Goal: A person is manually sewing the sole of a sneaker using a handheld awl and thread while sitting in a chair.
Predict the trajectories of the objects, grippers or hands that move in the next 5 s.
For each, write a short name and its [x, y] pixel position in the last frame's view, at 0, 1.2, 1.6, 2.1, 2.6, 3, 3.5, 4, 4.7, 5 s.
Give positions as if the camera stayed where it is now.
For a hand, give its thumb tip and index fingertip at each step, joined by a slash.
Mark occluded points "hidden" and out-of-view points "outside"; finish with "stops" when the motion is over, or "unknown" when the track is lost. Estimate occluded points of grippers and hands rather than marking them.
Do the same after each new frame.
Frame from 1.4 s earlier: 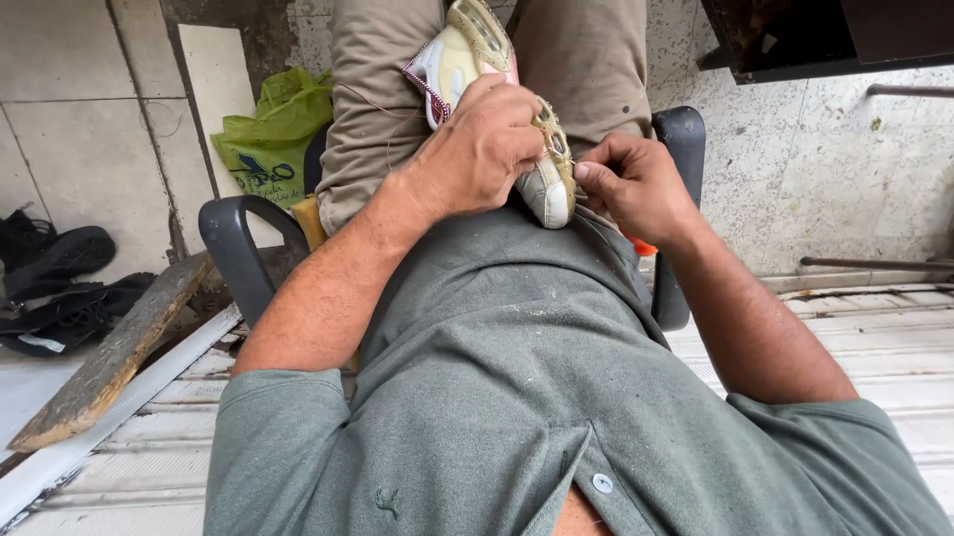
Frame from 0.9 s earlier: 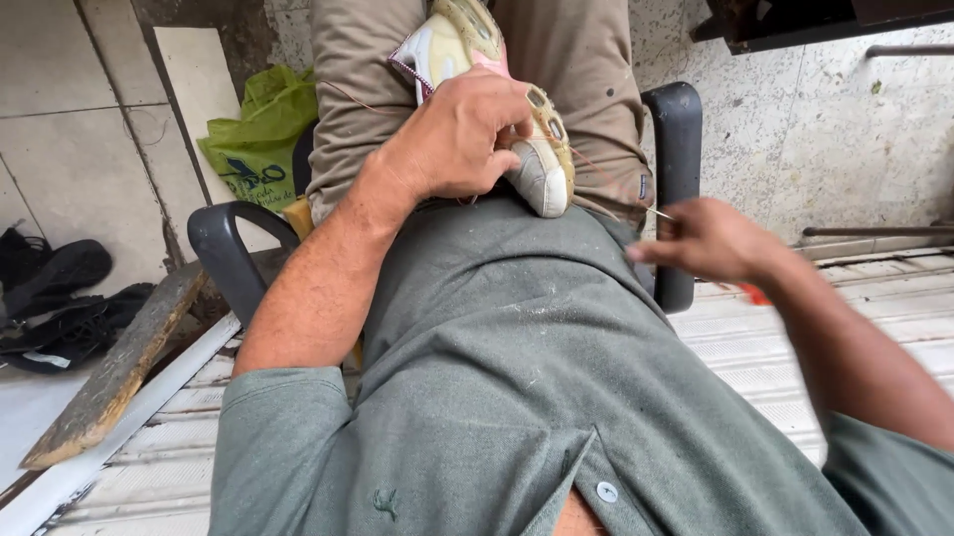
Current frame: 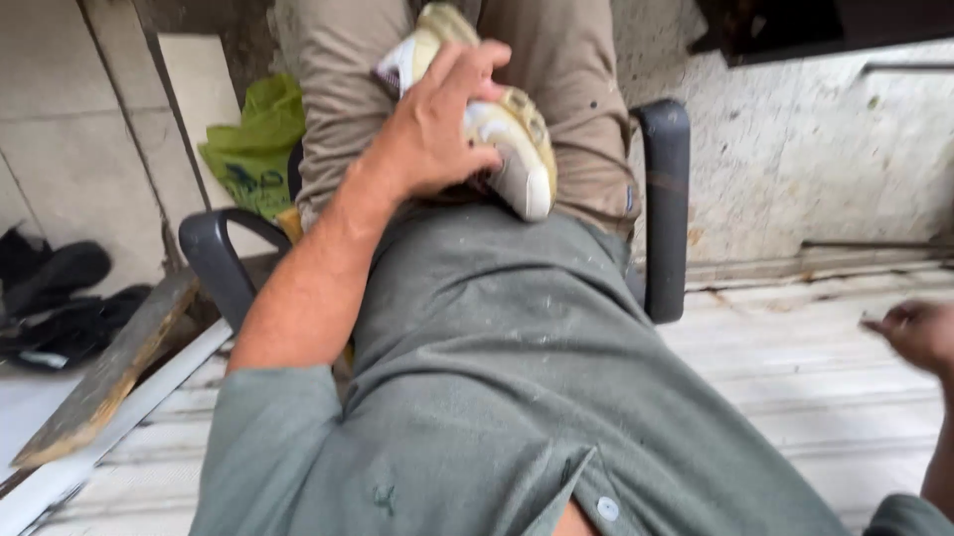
white and yellow sneaker: [484, 113] [459, 110] [465, 102] [464, 106] [469, 113] stops
orange-handled awl: [894, 331] [659, 246] [587, 217] [567, 214] [577, 216] [574, 214] [567, 212] [561, 211] [558, 208] [560, 219]
thin orange thread: [663, 182] [543, 140] stops
left hand: [490, 161]/[503, 70] [471, 148]/[460, 84] [469, 148]/[453, 88] [470, 153]/[453, 89] [483, 198]/[454, 96] [490, 202]/[455, 93] stops
right hand: [860, 314]/[888, 326] [669, 202]/[683, 185] [605, 261]/[588, 203] [584, 245]/[568, 207] [598, 237]/[580, 213] [596, 237]/[578, 213] [590, 236]/[567, 212] [584, 235]/[561, 212] [578, 233]/[560, 214] [574, 236]/[556, 215]

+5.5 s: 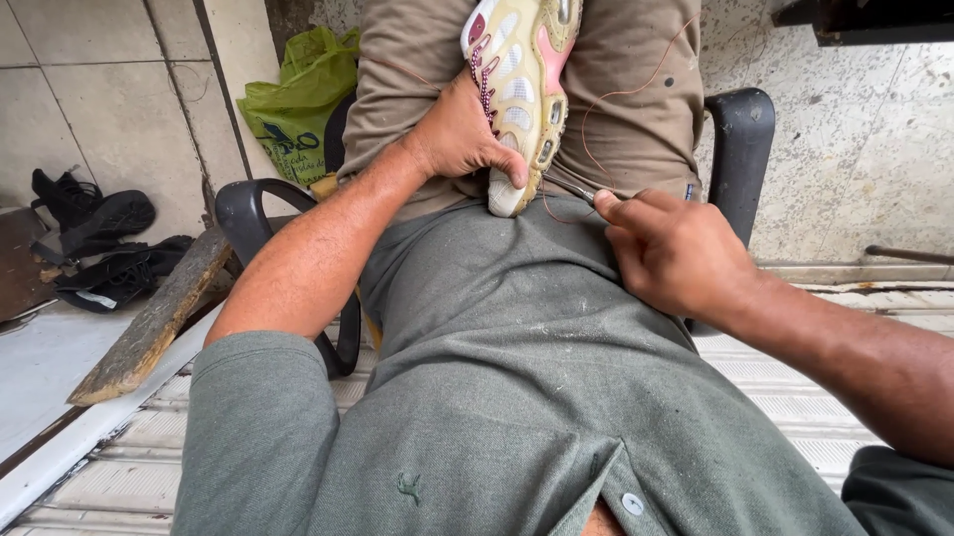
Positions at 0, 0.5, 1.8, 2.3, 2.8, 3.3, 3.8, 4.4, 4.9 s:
white and yellow sneaker: [523, 83] [542, 111] [542, 112] [541, 107] [539, 80] outside [563, 30] [548, 28] [554, 22]
orange-handled awl: [602, 205] [666, 199] [647, 199] [635, 207] [632, 143] [708, 58] stops
thin orange thread: [586, 119] [586, 119] hidden hidden hidden hidden [530, 6] outside hidden
left hand: [530, 182]/[517, 49] [529, 165]/[568, 137] [568, 177]/[569, 124] [571, 174]/[572, 115] [599, 126]/[571, 78] outside [501, 7]/outside [367, 50]/outside outside
right hand: [615, 235]/[598, 206] [689, 222]/[671, 190] [669, 233]/[647, 208] [644, 227]/[633, 198] [628, 141]/[630, 139] [571, 57]/outside [558, 132]/[570, 99] [563, 126]/[571, 94] [564, 125]/[571, 94]

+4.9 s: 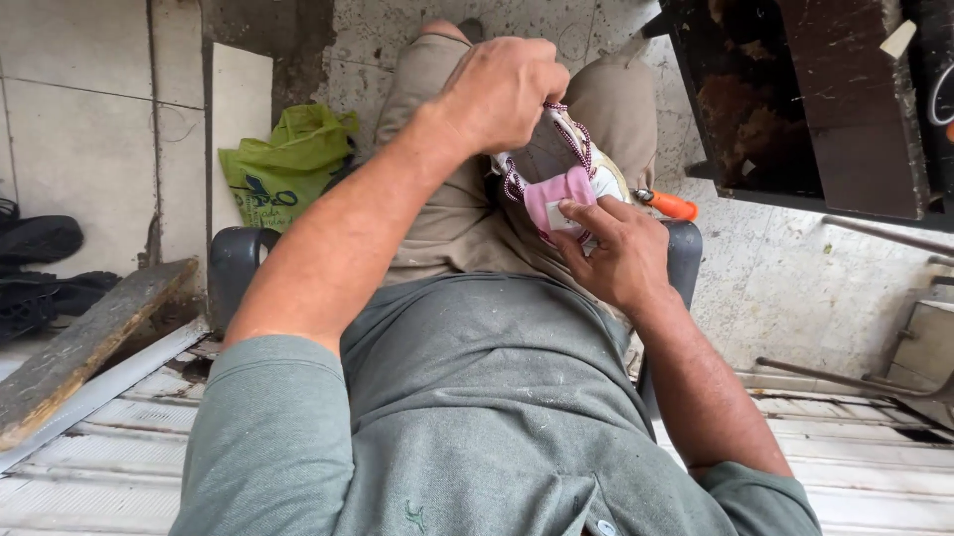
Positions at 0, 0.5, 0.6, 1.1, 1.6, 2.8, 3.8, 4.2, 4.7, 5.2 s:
white and yellow sneaker: [558, 158] [556, 160] [561, 158] [561, 155] [557, 145] [552, 153] [560, 175] [553, 179] stops
orange-handled awl: [654, 201] [654, 201] [654, 201] [654, 201] [654, 201] [654, 201] [654, 201] [681, 234] [688, 245] [693, 245]
thin orange thread: hidden hidden hidden [429, 152] [429, 152] [502, 156] hidden hidden hidden hidden
right hand: [556, 232]/[565, 211] [556, 232]/[565, 212] [557, 230]/[564, 211] [556, 232]/[562, 212] [557, 235]/[560, 223] [554, 240]/[564, 230] [591, 235]/[589, 220] [624, 225]/[637, 237] [634, 223]/[640, 248] [647, 223]/[638, 241]

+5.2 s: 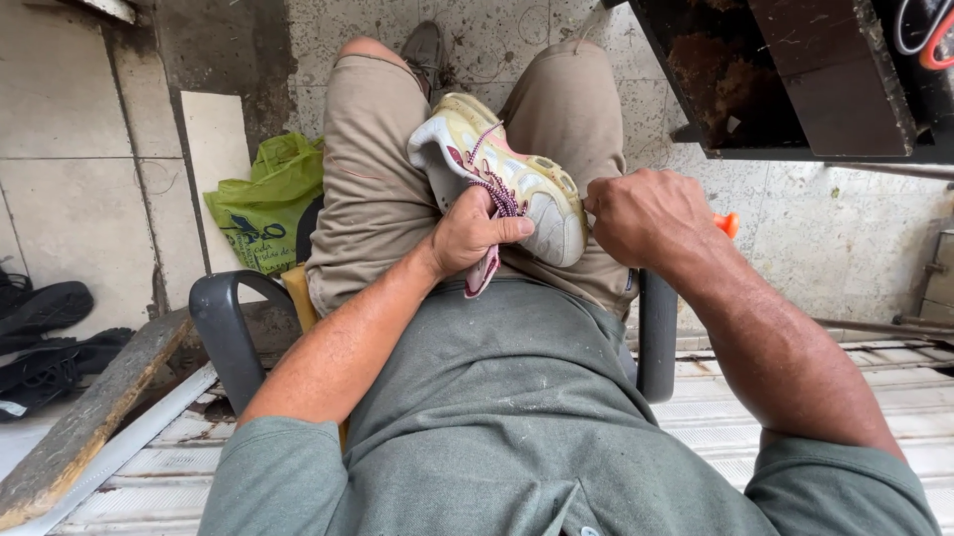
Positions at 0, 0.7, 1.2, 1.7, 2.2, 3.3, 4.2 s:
white and yellow sneaker: [502, 179] [483, 167] [494, 173] [494, 178] [491, 169] [492, 170] [499, 196]
orange-handled awl: [668, 219] [596, 243] [628, 246] [687, 295] [670, 253] [680, 277] [817, 344]
thin orange thread: hidden [379, 172] [391, 171] [576, 235] [574, 210] [592, 206] [634, 261]
left hand: [541, 223]/[549, 205] [513, 225]/[467, 164] [518, 218]/[488, 166] [505, 210]/[502, 183] [504, 208]/[504, 190] [506, 206]/[503, 174] [509, 223]/[505, 199]
right hand: [610, 207]/[606, 225] [562, 235]/[556, 224] [535, 240]/[578, 234] [607, 305]/[644, 256] [589, 246]/[605, 222] [621, 277]/[667, 182] [717, 285]/[738, 332]

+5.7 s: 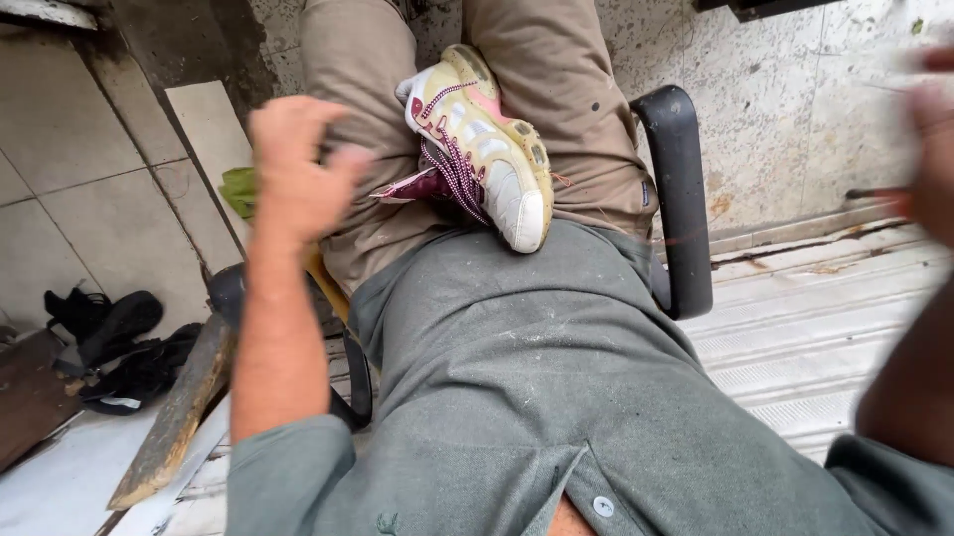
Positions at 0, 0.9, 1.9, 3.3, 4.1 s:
white and yellow sneaker: [480, 149] [480, 149] [468, 142] [443, 139] [444, 139]
orange-handled awl: [888, 197] [609, 217] [579, 179] [583, 243] [567, 241]
thin orange thread: [596, 171] [561, 162] [539, 173] [524, 99] [524, 99]
left hand: [359, 166]/[345, 128] [319, 122]/[336, 153] [237, 71]/[243, 110] [452, 203]/[439, 121] [457, 206]/[446, 126]
right hand: [806, 121]/[834, 68] [585, 182]/[585, 203] [514, 214]/[582, 194] [606, 273]/[589, 230] [587, 270]/[571, 230]

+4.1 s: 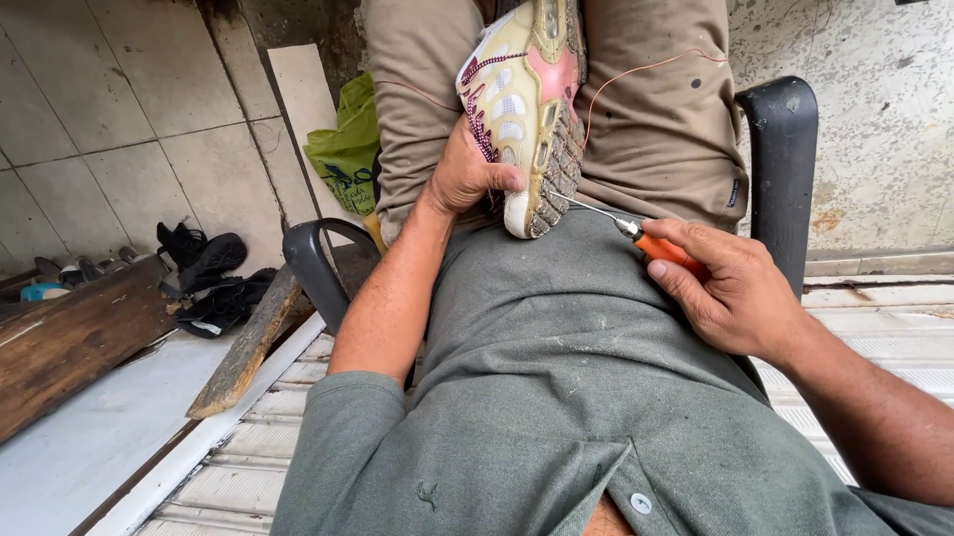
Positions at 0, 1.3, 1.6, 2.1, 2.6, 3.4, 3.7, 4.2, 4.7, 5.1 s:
white and yellow sneaker: [522, 112] [529, 112] [530, 110] [530, 111] [529, 105] [529, 102] [530, 104] [549, 128] [550, 121] [540, 118]
orange-handled awl: [638, 235] [647, 244] [645, 233] [635, 228] [629, 231] [622, 229] [616, 222] [694, 209] [695, 228] [671, 226]
left hand: [524, 183]/[525, 97] [540, 209]/[525, 102] [546, 205]/[523, 93] [547, 205]/[527, 88] [545, 200]/[526, 88] [545, 197]/[526, 79] [547, 196]/[528, 84] [546, 186]/[588, 163] [582, 211]/[592, 146] [593, 201]/[583, 147]
right hand: [655, 270]/[645, 224] [668, 275]/[651, 235] [667, 267]/[646, 229] [663, 260]/[637, 224] [644, 258]/[626, 222] [636, 257]/[617, 220] [634, 255]/[612, 219] [718, 242]/[694, 206] [710, 261]/[690, 224] [677, 257]/[659, 228]

